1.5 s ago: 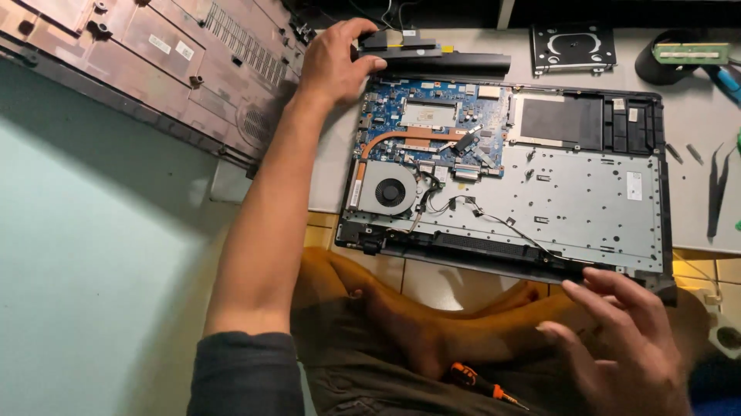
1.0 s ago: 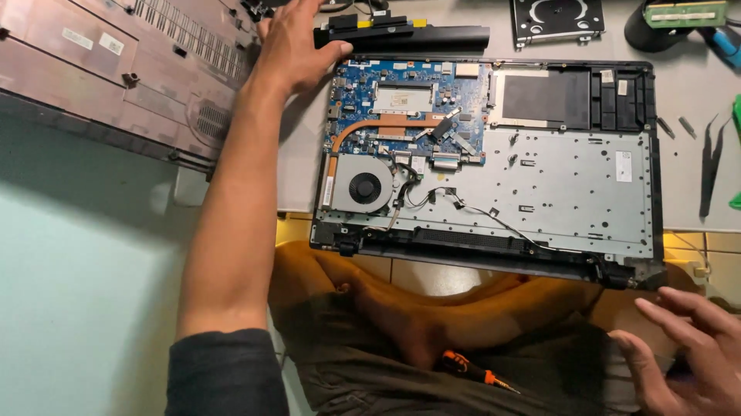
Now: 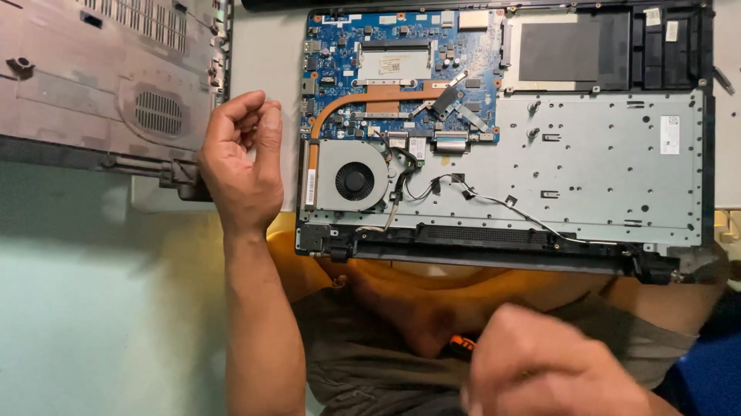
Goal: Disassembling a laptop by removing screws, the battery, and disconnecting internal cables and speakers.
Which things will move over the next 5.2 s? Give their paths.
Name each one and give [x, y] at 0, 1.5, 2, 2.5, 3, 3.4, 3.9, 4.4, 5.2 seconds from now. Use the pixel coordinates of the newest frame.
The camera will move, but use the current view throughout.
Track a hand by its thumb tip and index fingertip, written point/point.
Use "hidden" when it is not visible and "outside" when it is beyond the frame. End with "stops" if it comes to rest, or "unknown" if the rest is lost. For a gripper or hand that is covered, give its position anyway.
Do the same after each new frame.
black display cable: [403, 177] [403, 177] [403, 177] [403, 177] [403, 177] [403, 177] [403, 177] [403, 177] [412, 164]
left hand: [276, 117]/[265, 98] [303, 130]/[286, 102] [576, 252]/[569, 222] [553, 222]/[552, 218] [549, 225]/[560, 218] [534, 238]/[570, 231] [521, 235]/[543, 209] [426, 221]/[408, 181] [415, 189]/[400, 184]
right hand: [482, 395]/[499, 379] [699, 284]/[727, 249] [734, 305]/outside [662, 276]/[669, 276] [655, 271]/[663, 276] [652, 270]/[653, 289] [631, 262]/[647, 270] [687, 209]/[700, 190] [604, 207]/[609, 205]

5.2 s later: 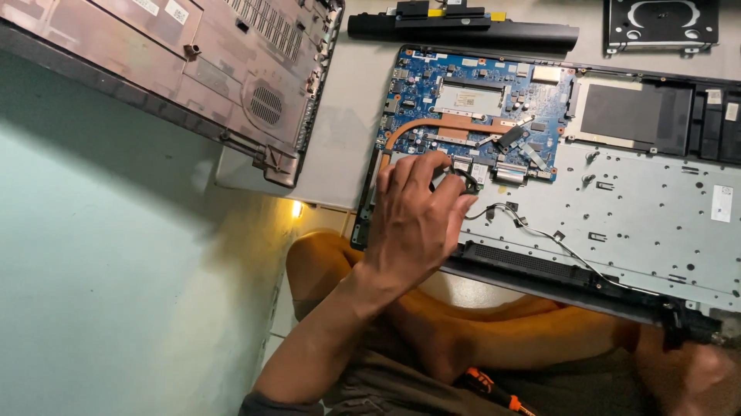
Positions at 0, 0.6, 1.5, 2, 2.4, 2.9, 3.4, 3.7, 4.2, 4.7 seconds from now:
black display cable: [465, 181] [458, 191] [448, 178] [446, 178] [449, 178] [451, 171] [453, 172] [454, 170] [460, 168] [462, 171]
left hand: [467, 198]/[456, 192] [442, 199]/[465, 169] [455, 207]/[463, 177] [459, 200]/[464, 187] [463, 192]/[458, 191] [461, 194]/[470, 181] [455, 189]/[461, 179] [449, 185]/[452, 181] [456, 191]/[455, 179] [456, 183]/[456, 179]
right hand: [632, 277]/[638, 276] [646, 322]/[655, 310] [640, 331]/[650, 318] unknown

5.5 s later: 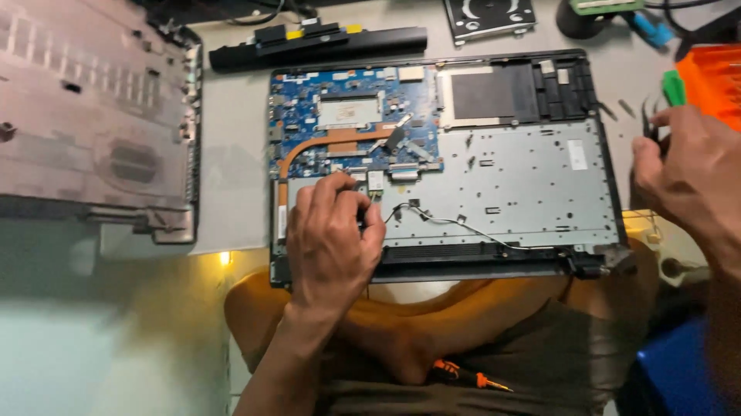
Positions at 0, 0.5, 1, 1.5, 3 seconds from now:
black curved tweezers: [648, 129] [629, 97] [394, 173] [376, 172] [383, 159]
black display cable: [360, 192] [361, 190] [344, 190] stops
left hand: [371, 208]/[365, 206] [370, 211]/[363, 213] [351, 206]/[346, 205] [353, 204]/[349, 208] [344, 200]/[347, 210]
right hand: [657, 139]/[671, 119] [605, 131]/[609, 92] [414, 174]/[391, 166] [408, 175]/[380, 179] [401, 155]/[382, 169]

